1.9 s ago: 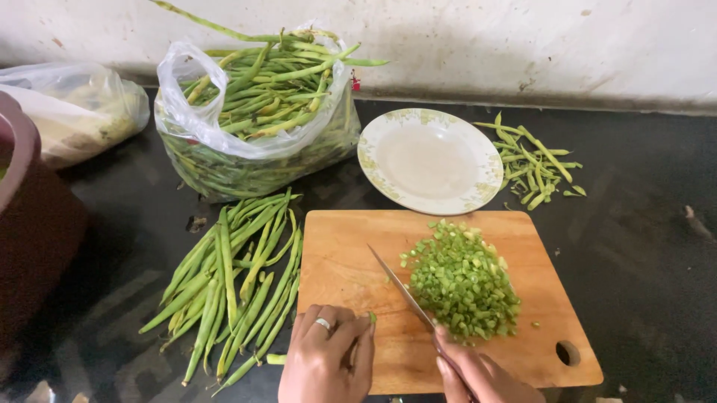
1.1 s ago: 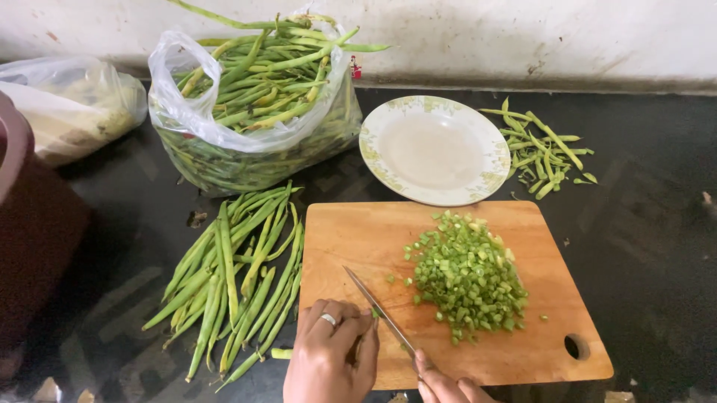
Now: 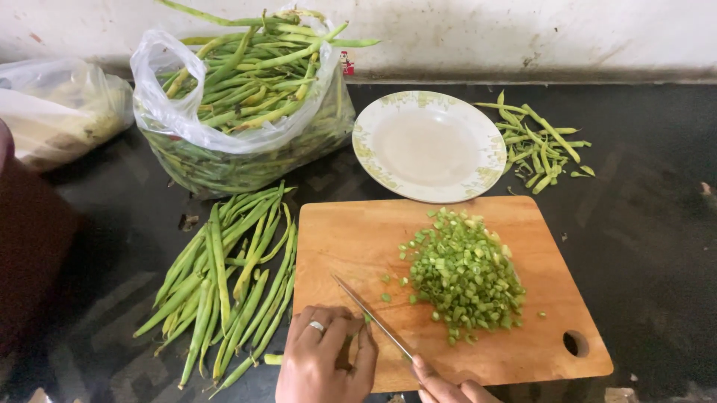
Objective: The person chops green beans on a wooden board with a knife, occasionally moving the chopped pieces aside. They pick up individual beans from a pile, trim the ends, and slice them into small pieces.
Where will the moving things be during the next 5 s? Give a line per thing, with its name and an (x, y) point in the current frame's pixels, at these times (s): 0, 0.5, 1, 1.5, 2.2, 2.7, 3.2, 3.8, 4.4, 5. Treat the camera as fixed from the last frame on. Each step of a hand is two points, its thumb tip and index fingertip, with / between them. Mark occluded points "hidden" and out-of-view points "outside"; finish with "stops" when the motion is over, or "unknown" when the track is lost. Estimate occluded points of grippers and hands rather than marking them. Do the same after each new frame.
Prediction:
kitchen knife: (397, 341) (376, 318) (407, 333) (394, 338) (379, 331) (402, 339) (392, 337) (416, 327) (414, 337) (413, 326)
green bean: (332, 338) (333, 332) (329, 337) (330, 336) (327, 339) (329, 338) (330, 338) (333, 338) (349, 333) (368, 340)
left hand: (362, 329)/(357, 324) (367, 330)/(363, 326) (359, 327)/(357, 323) (358, 329)/(355, 326) (355, 333)/(352, 329) (357, 330)/(354, 327) (358, 335)/(357, 328) (360, 333)/(360, 326) (367, 323)/(359, 317) (383, 326)/(383, 317)
right hand: (435, 379)/(436, 374) (416, 370)/(398, 342) (436, 382)/(433, 352) (422, 388)/(421, 362) (414, 375)/(403, 340) (431, 393)/(423, 354) (417, 379)/(413, 358) (437, 379)/(436, 347) (447, 377)/(442, 345) (440, 369)/(439, 342)

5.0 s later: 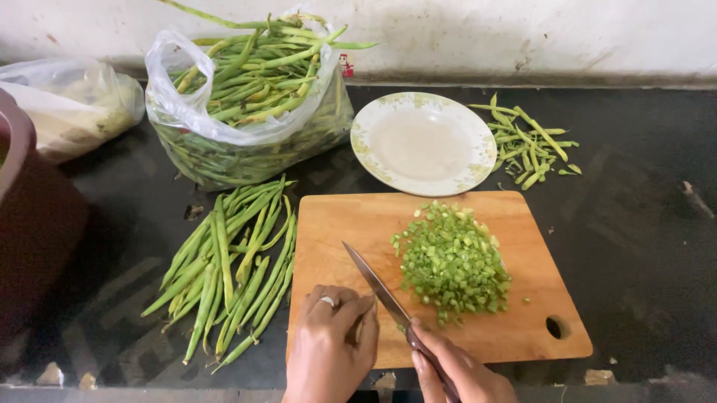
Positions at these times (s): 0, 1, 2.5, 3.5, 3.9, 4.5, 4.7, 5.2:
kitchen knife: (398, 313) hidden (373, 305) (382, 319) (380, 318) (387, 332) (384, 329) (360, 307)
green bean: (353, 324) (343, 321) (346, 325) (343, 322) (342, 322) stops
left hand: (367, 311)/(367, 302) (362, 309)/(363, 302) (356, 311)/(357, 301) (355, 315)/(352, 306) (354, 315)/(352, 308) (351, 317)/(348, 310) stops

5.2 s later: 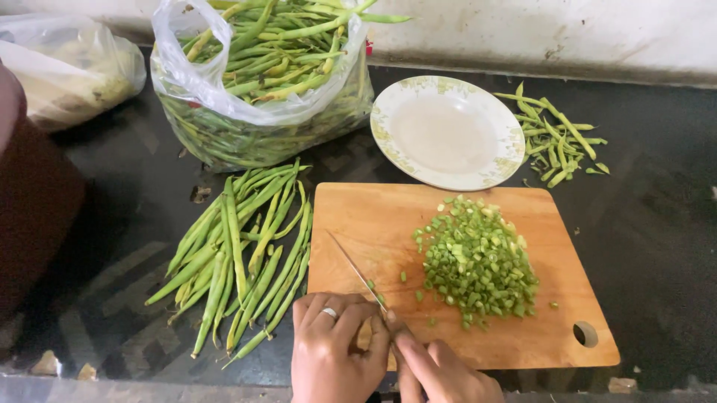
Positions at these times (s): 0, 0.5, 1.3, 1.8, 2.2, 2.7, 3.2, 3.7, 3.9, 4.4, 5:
kitchen knife: (380, 302) (422, 318) (408, 325) (388, 302) (414, 328) (409, 333) (399, 319) (394, 319) (411, 344) (413, 316) (396, 323)
green bean: (361, 317) (362, 319) (373, 316) (370, 318) (370, 323) (372, 318) (371, 325) (369, 327) (368, 323) (375, 321) (370, 327)
right hand: (409, 351)/(401, 328) (443, 368)/(440, 346) (428, 376)/(427, 347) (412, 359)/(403, 316) (445, 384)/(438, 352) (439, 381)/(438, 355) (420, 366)/(423, 347) (416, 376)/(410, 339) (437, 394)/(435, 373) (434, 366)/(432, 331) (421, 368)/(413, 335)

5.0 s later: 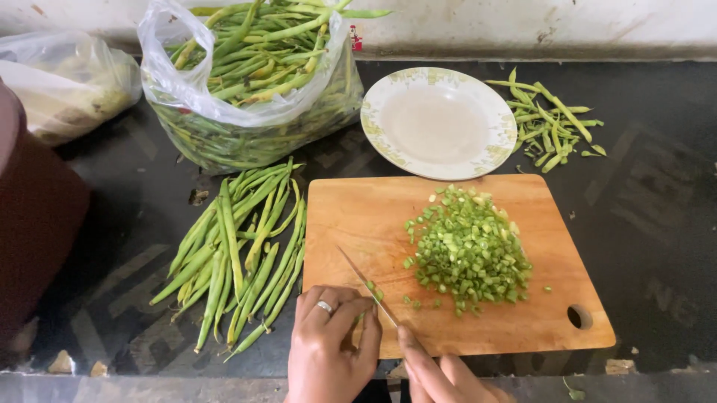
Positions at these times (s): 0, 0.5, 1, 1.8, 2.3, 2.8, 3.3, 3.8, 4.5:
kitchen knife: (389, 313) (393, 321) (394, 322) (375, 300) (395, 317) (378, 307) (377, 311) (391, 316) (382, 315)
green bean: (360, 318) (352, 323) (352, 319) (352, 320) (351, 320) (349, 325) (346, 325) (350, 321) (345, 327)
left hand: (369, 314)/(367, 304) (363, 309)/(359, 304) (365, 317)/(362, 306) (362, 317)/(360, 306) (360, 316)/(358, 304) (361, 317)/(359, 310) (358, 314)/(356, 308) (360, 317)/(350, 304) (353, 320)/(351, 317)
right hand: (414, 357)/(405, 325) (417, 364)/(410, 339) (420, 368)/(418, 342) (404, 349)/(395, 322) (421, 366)/(417, 338) (403, 355)/(394, 325) (404, 355)/(394, 321) (418, 368)/(412, 339) (406, 356)/(404, 334)

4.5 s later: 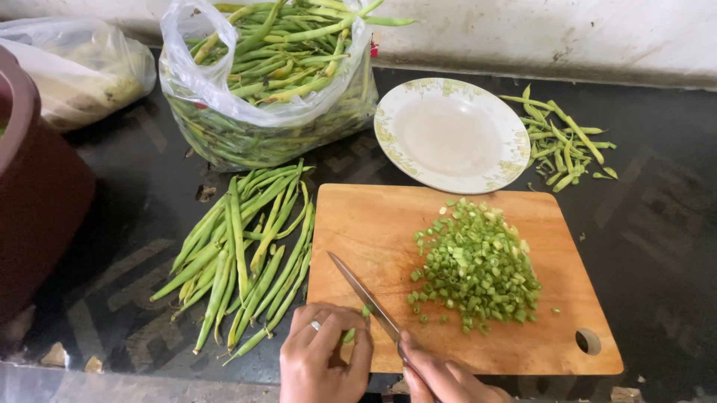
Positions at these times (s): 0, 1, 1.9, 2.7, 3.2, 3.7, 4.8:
kitchen knife: (387, 322) (401, 323) (371, 309) (396, 319) (379, 327) (366, 311) (469, 300)
green bean: (351, 332) (365, 318) (356, 324) (362, 307) (360, 309) (367, 302) hidden
left hand: (358, 326)/(357, 323) (367, 328)/(360, 310) (363, 326)/(360, 317) (366, 325)/(355, 310) (358, 321)/(352, 314) (360, 322)/(357, 313) (438, 322)/(431, 296)
right hand: (409, 365)/(409, 343) (420, 381)/(418, 346) (395, 355)/(381, 322) (421, 371)/(418, 337) (409, 375)/(402, 349) (394, 361)/(382, 327) (490, 340)/(488, 305)

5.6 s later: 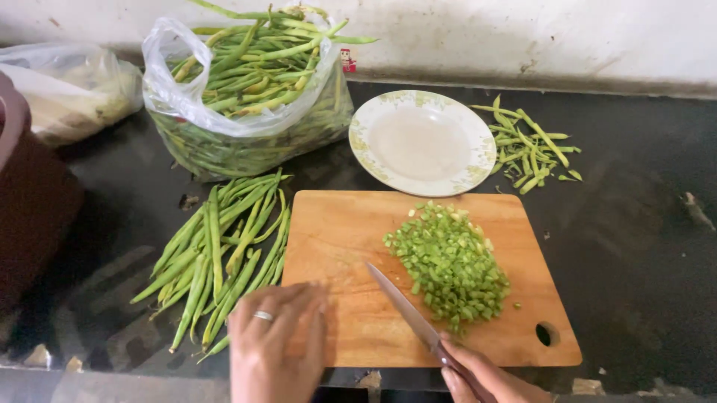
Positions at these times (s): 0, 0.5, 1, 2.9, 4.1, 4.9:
kitchen knife: (423, 329) (437, 311) (440, 313) (378, 327) (345, 275) (509, 220)
yellowish green bean: (243, 238) (236, 240) (218, 293) (346, 311) (333, 337) (326, 333)
left hand: (318, 308)/(312, 284) (229, 260)/(222, 252) (191, 291)/(191, 292) (338, 328)/(333, 332) (335, 338)/(330, 325) (328, 329)/(332, 326)
right hand: (449, 370)/(444, 340) (462, 348)/(463, 322) (466, 356)/(468, 331) (405, 369)/(402, 347) (349, 339)/(358, 320) (488, 287)/(491, 285)

